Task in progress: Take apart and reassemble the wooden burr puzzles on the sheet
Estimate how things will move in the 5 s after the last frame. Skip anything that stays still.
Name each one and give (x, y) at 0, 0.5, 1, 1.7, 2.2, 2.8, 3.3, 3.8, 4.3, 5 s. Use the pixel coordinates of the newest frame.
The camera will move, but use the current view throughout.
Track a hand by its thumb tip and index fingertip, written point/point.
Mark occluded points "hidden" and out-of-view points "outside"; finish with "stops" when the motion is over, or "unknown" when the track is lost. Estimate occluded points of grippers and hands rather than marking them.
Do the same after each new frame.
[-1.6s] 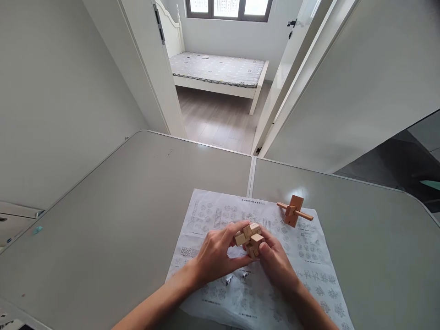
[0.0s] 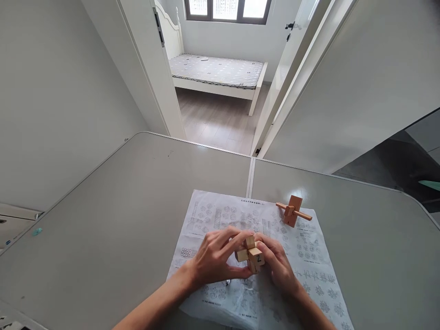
light wooden six-piece burr puzzle: (250, 253) (265, 218) (271, 214) (270, 210) stops
left hand: (252, 264)/(253, 236) (243, 238)/(239, 213) (241, 237)/(244, 221) (242, 238)/(248, 237) (241, 238)/(247, 239) (239, 235)/(246, 237) (230, 209)/(232, 214) (218, 177)/(217, 179) (214, 173)/(213, 177) (215, 173)/(214, 177)
right hand: (256, 242)/(257, 258) (271, 221)/(268, 237) (271, 217)/(265, 223) (262, 224)/(256, 230) (258, 225)/(253, 233) (257, 220)/(253, 228) (259, 217)/(255, 225) stops

